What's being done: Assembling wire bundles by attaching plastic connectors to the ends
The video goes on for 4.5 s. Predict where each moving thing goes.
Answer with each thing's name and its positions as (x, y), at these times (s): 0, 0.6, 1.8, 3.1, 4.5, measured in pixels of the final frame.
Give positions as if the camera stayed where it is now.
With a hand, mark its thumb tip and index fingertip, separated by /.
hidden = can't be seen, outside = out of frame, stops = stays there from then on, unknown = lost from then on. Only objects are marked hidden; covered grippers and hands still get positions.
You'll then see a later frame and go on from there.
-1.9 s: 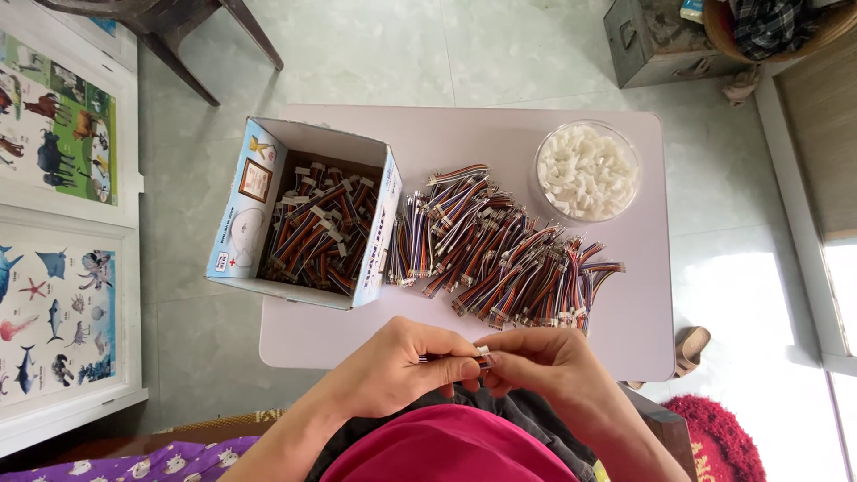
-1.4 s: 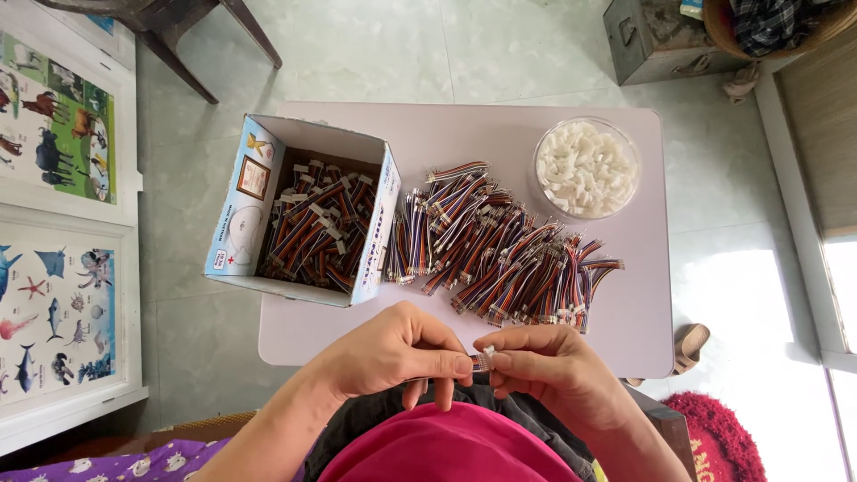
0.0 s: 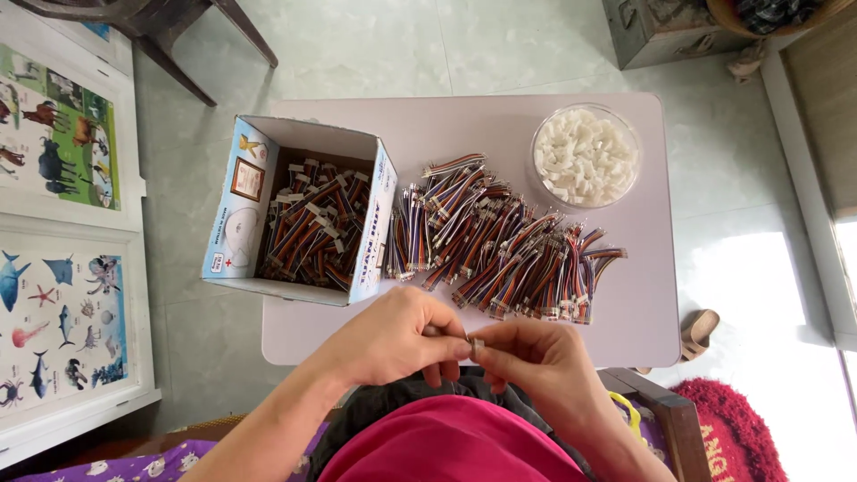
handful of white plastic connectors: hidden hidden hidden (641, 179) (481, 331)
left hand: (472, 351)/(464, 366) (458, 341)/(446, 368) (359, 246)/(351, 220) (445, 239)/(410, 218) (433, 286)/(431, 259)
right hand: (475, 356)/(471, 347) (469, 342)/(461, 339) (550, 149)/(560, 150) (653, 144)/(641, 131) (461, 290)/(449, 297)

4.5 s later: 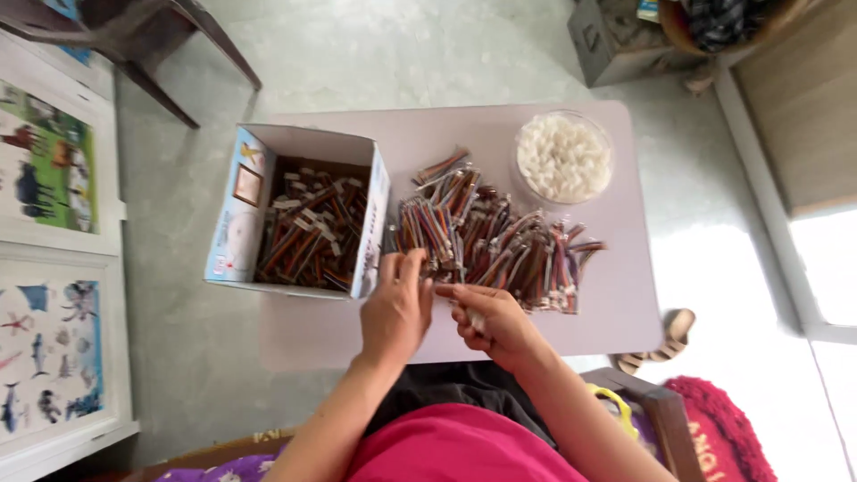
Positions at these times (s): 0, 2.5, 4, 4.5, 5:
handful of white plastic connectors: (475, 321) (493, 351) (509, 368) (528, 371) (506, 348)
yellow plastic bag: (613, 410) (613, 410) outside outside outside
left hand: (428, 279)/(425, 254) (522, 329)/(515, 343) (537, 338)/(530, 362) (555, 343)/(547, 366) (537, 319)/(531, 345)
right hand: (455, 283)/(443, 292) (591, 410)/(589, 386) outside outside outside

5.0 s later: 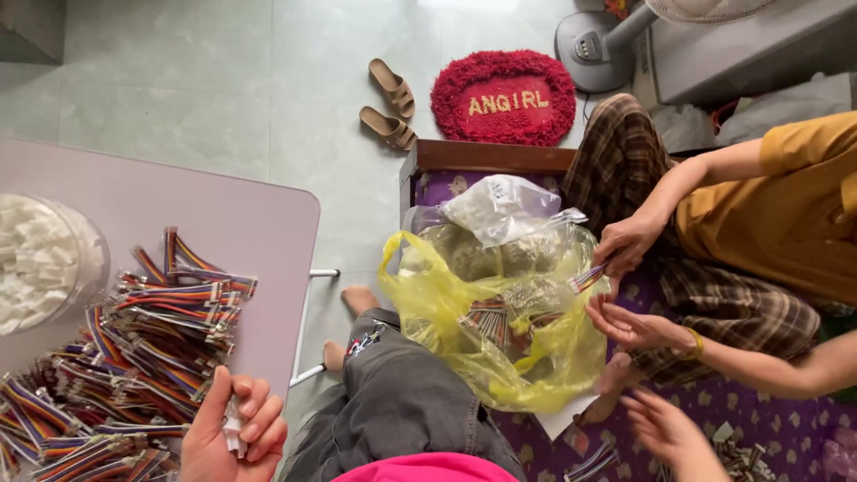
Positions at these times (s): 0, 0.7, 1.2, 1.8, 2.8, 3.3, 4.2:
handful of white plastic connectors: (234, 427) (201, 449) (208, 457) (246, 420) (169, 448) (156, 428) (220, 402)
left hand: (219, 371)/(241, 392) (191, 391)/(211, 412) (195, 398)/(217, 418) (241, 364)/(258, 388) (148, 391)/(175, 410) (126, 373)/(161, 391) outside
right hand: (639, 394)/(631, 393) (785, 420)/(844, 398) (471, 366)/(467, 352) outside (670, 284)/(665, 291) (342, 261)/(336, 260) (168, 394)/(177, 407)

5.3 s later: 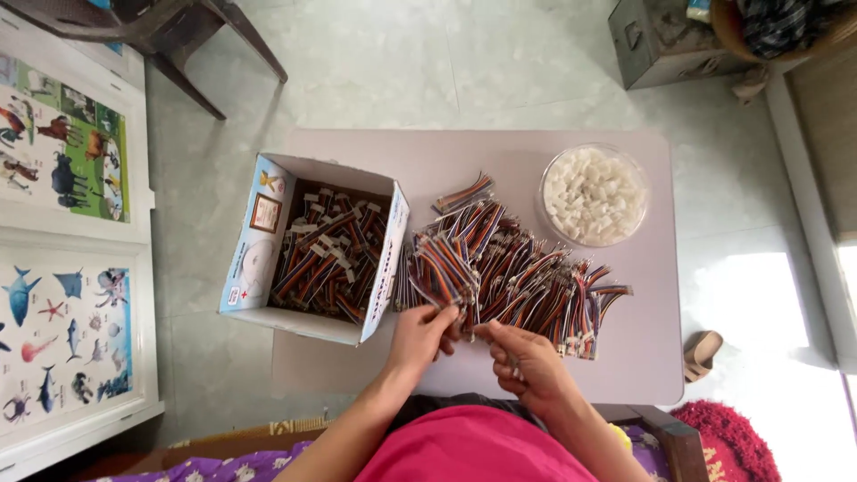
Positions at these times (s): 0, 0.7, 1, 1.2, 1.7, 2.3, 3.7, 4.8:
handful of white plastic connectors: (516, 367) (495, 373) (499, 405) (506, 400) (527, 389) (556, 373) (532, 390) (557, 384)
multicolored wire bundle: (453, 305) (442, 314) (449, 315) (473, 313) (480, 357) (495, 351) (452, 381) (457, 372)
left hand: (455, 308)/(459, 329) (425, 324)/(448, 316) (455, 332)/(452, 344) (485, 346)/(501, 334) (492, 326)/(511, 326) (524, 347)/(518, 371) (485, 387)/(496, 393) (492, 394)/(488, 406)
right hand: (493, 323)/(477, 330) (464, 331)/(478, 351) (470, 342)/(469, 371) (478, 349)/(480, 377) (514, 339)/(500, 348) (519, 315)/(513, 336) (497, 350)/(474, 346) (510, 374)/(493, 365)

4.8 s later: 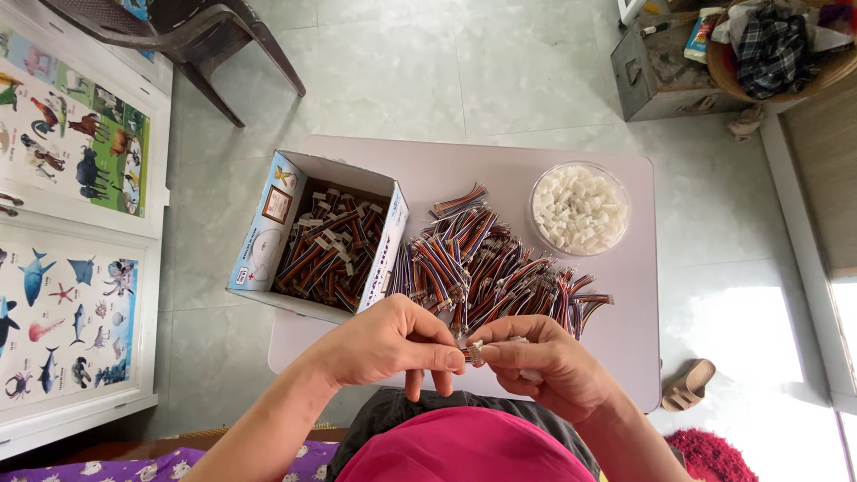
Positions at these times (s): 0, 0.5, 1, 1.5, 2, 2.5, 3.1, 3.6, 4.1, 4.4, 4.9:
handful of white plastic connectors: (528, 367) (524, 343) (520, 337) (513, 342) (526, 357) (521, 346) (516, 347) (518, 342) (524, 343) (526, 350) (514, 348)
multicolored wire bundle: (435, 344) (439, 334) (438, 332) (435, 335) (440, 337) (438, 336) (440, 338) (441, 325) (453, 341) (455, 348) (445, 345)
white plastic connector: (477, 353) (478, 343) (475, 338) (469, 343) (477, 345) (471, 346) (472, 352) (474, 332) (479, 340) (479, 348) (471, 344)
left hand: (464, 364)/(461, 377) (464, 355)/(459, 366) (462, 350)/(454, 364) (460, 357)/(458, 369) (465, 357)/(470, 369) (460, 350)/(451, 368) (460, 360)/(452, 373) (470, 341)/(459, 359) (470, 334)/(463, 354) (463, 347)/(455, 371) (464, 354)/(442, 379)
right hand: (486, 355)/(471, 349) (482, 344)/(476, 345) (478, 337)/(477, 340) (474, 343)/(467, 342) (483, 345)/(473, 342) (471, 352)/(474, 351) (475, 352)/(476, 352) (472, 340)/(470, 344) stops

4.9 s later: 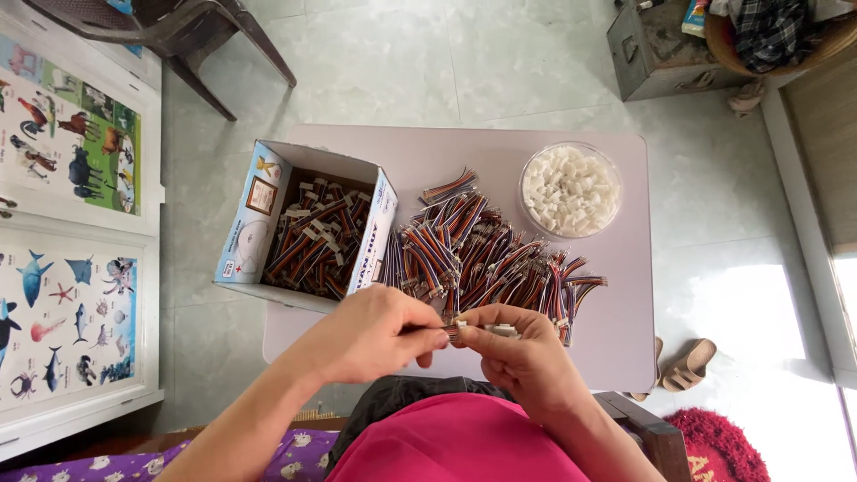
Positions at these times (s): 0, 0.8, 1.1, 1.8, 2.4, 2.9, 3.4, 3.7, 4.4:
handful of white plastic connectors: (502, 331) (509, 332) (507, 333) (509, 326) (529, 318) (526, 320) (551, 325) (532, 343) (495, 353)
multicolored wire bundle: (431, 329) (439, 331) (439, 327) (450, 317) (472, 300) (476, 306) (334, 225) hidden hidden
white plastic connector: (459, 328) (466, 326) (467, 322) (469, 315) (490, 308) (488, 310) (350, 202) hidden hidden
multicolored wire bundle: hidden hidden hidden hidden hidden hidden (420, 304) (440, 301) (487, 296)
left hand: (449, 338)/(428, 364) (455, 342)/(444, 363) (460, 330)/(444, 353) (460, 319)/(444, 340) (473, 311)/(467, 316) (477, 315)/(475, 315) (352, 238)/(343, 231) (440, 327)/(438, 314) (470, 313)/(483, 300)
right hand: (464, 329)/(462, 328) (469, 329)/(467, 328) (469, 327)/(466, 326) (468, 319)/(465, 322) (495, 309)/(489, 306) (492, 309)/(486, 310) (553, 274)/(522, 287) (527, 306)/(507, 299) (492, 306)/(467, 321)

